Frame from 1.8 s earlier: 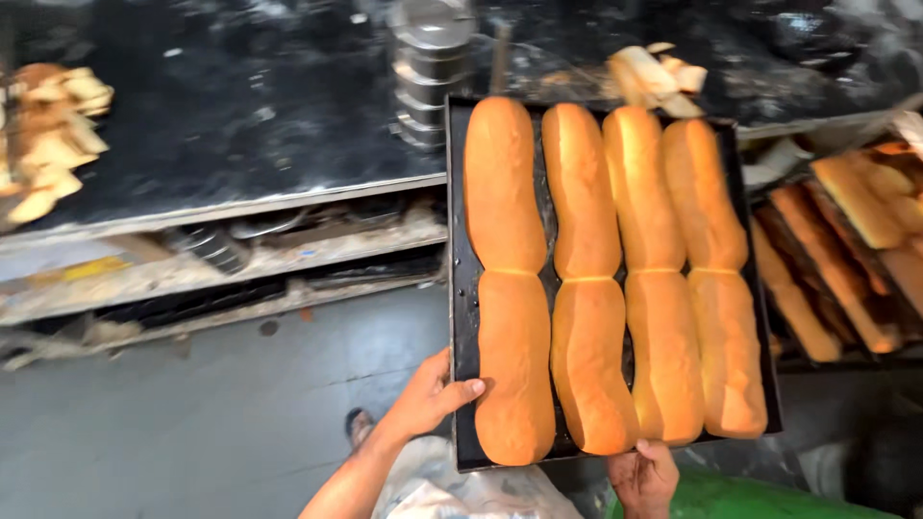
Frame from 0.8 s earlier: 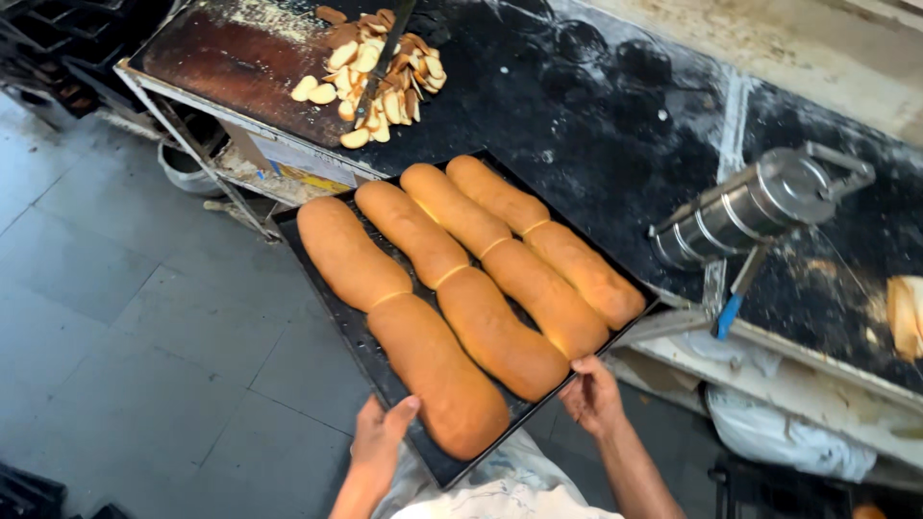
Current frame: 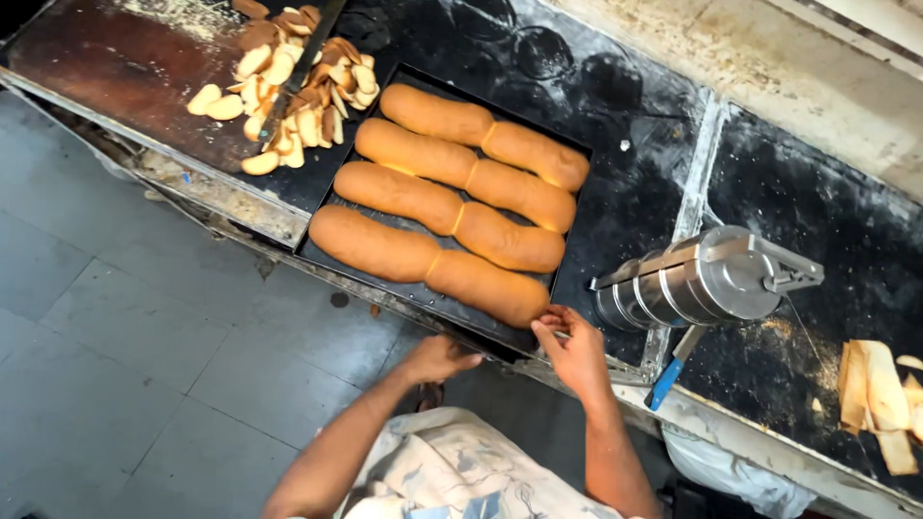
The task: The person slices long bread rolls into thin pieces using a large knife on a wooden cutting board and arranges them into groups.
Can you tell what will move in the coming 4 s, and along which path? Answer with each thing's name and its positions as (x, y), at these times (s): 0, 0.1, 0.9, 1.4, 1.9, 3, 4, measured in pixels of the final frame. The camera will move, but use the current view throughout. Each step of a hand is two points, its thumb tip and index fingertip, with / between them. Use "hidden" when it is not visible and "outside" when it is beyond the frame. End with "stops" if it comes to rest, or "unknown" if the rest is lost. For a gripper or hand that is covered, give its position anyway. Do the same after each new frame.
black baking tray of bread rolls: (450, 205) (466, 183) stops
long bread roll: (372, 242) (372, 242) (371, 202) (359, 210) (337, 162) outside outside
long bread roll: (487, 287) (487, 287) (477, 254) (470, 267) (482, 219) (197, 19) (217, 12)
left hand: (479, 360)/(459, 369) (465, 363)/(438, 366) (375, 241)/(398, 193) (362, 238)/(390, 209) (339, 191)/(371, 156) outside outside
right hand: (534, 327)/(544, 312) (529, 317)/(538, 303) (451, 284)/(487, 235) (446, 287)/(473, 247) (477, 243)/(486, 206) outside/(217, 4) (201, 14)/(223, 16)

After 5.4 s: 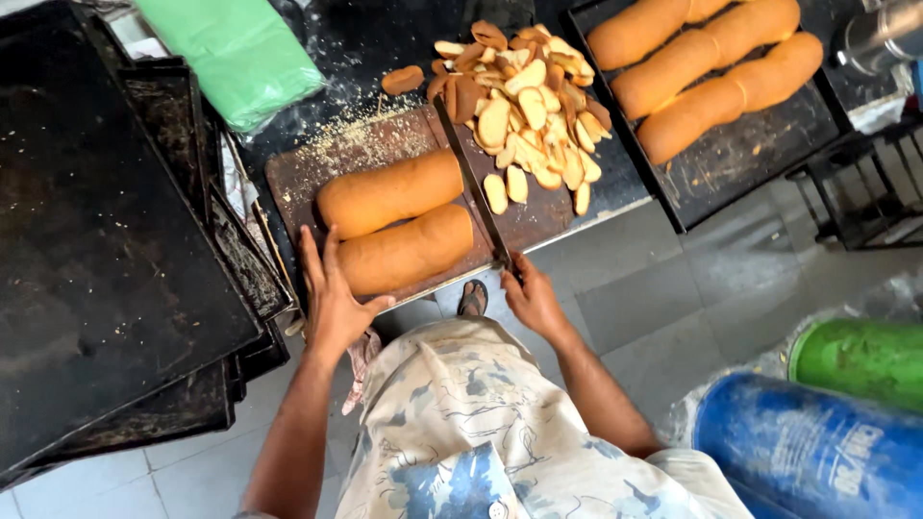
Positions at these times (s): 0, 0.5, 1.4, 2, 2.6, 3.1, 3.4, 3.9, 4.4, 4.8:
large knife: (473, 187) (466, 197) (465, 200) (457, 170) (457, 178) (456, 186) (469, 214) (473, 229) (480, 169) (451, 183)
left hand: (392, 301)/(333, 223) (410, 289)/(334, 220) (410, 276)/(337, 212) (446, 155)/(427, 131) (443, 153)/(428, 137) (442, 154)/(428, 142) (443, 154)/(428, 140) (445, 155)/(428, 139) (435, 153)/(422, 145) (431, 155)/(418, 147)
right hand: (503, 274)/(503, 258) (496, 280)/(498, 253) (492, 276)/(494, 250) (494, 253)/(504, 254) (489, 256)/(499, 254) (488, 269)/(495, 260) (496, 279)/(503, 274) (500, 304)/(507, 297) (511, 258)/(521, 254) (483, 263)/(494, 258)

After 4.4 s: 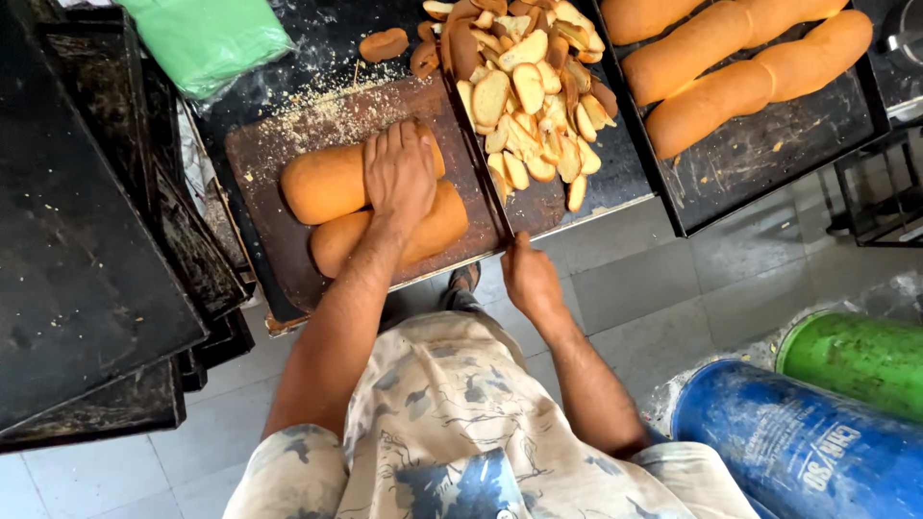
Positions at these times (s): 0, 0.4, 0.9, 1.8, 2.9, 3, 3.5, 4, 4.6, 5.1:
large knife: (479, 156) (445, 171) (440, 169) (441, 171) (441, 172) (434, 157) (450, 195) (459, 231) (449, 176) (439, 177)
right hand: (506, 256)/(517, 252) (473, 262)/(486, 257) (476, 276)/(488, 265) (473, 283)/(486, 273) (470, 275)/(480, 265) (475, 277)/(484, 264) (476, 287)/(488, 274) (483, 309)/(494, 299) (481, 287)/(494, 282) (476, 294)/(492, 287)

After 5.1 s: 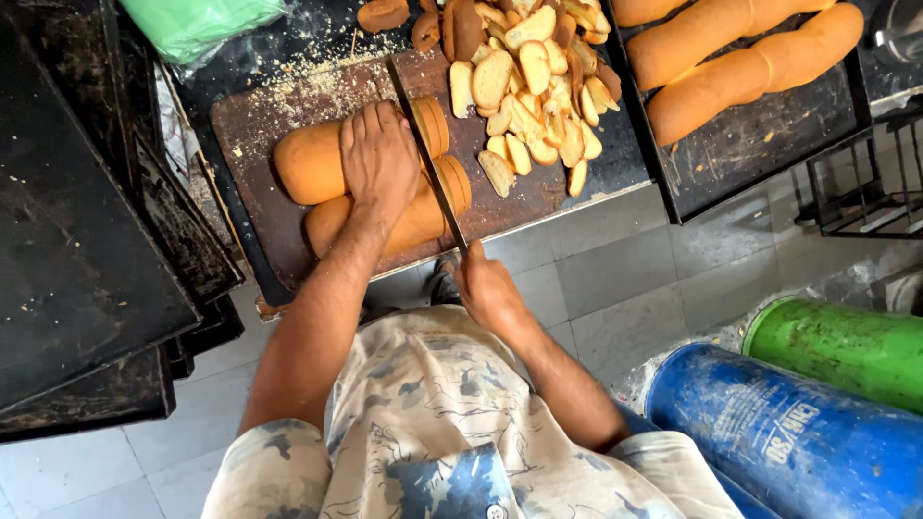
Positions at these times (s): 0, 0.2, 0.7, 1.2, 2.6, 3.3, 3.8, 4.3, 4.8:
large knife: (428, 159) (442, 196) (427, 163) (413, 143) (435, 180) (416, 139) (425, 168) (442, 218) (416, 149)
right hand: (464, 281)/(480, 273) (461, 285)/(473, 273) (454, 271)/(467, 261) (449, 260)/(461, 249) (461, 282)/(475, 272) (449, 258)/(457, 250) (446, 269)/(463, 262) (456, 290)/(470, 283) (447, 251)/(459, 244)

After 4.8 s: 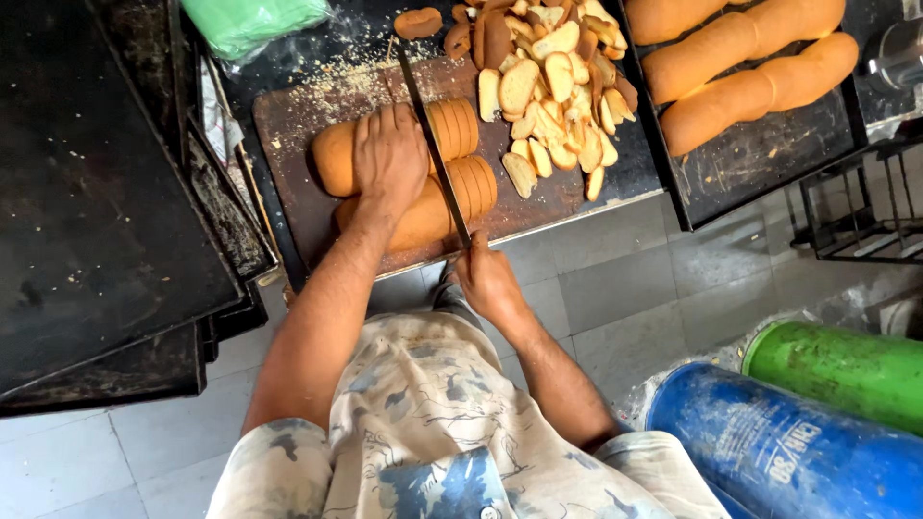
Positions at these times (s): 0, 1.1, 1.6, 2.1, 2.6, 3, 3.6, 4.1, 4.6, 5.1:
large knife: (434, 151) (449, 198) (450, 211) (445, 194) (436, 173) (437, 171) (445, 211) (431, 172) (438, 155) (437, 189)
right hand: (460, 250)/(471, 244) (465, 280)/(479, 273) (463, 290)/(474, 280) (466, 290)/(474, 278) (457, 284)/(471, 277) (460, 277)/(469, 265) (460, 287)/(471, 280) (453, 282)/(468, 277) (456, 259)/(470, 248) (452, 272)/(463, 261)

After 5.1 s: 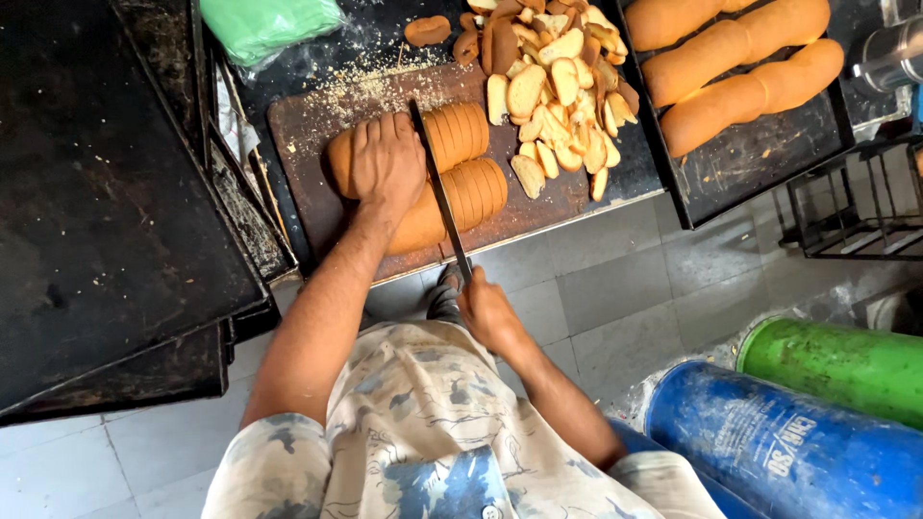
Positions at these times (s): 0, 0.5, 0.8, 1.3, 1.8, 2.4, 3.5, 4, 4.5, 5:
large knife: (441, 195) (430, 171) (448, 217) (434, 197) (431, 168) (440, 200) (442, 218) (439, 218) (419, 161) (423, 172)
right hand: (456, 276)/(468, 266) (450, 275)/(464, 266) (457, 288)/(469, 282) (452, 287)/(467, 281) (455, 268)/(463, 252) (455, 280)/(468, 270) (455, 290)/(468, 280) (451, 294)/(463, 291) (446, 260)/(454, 248) (451, 277)/(461, 264)

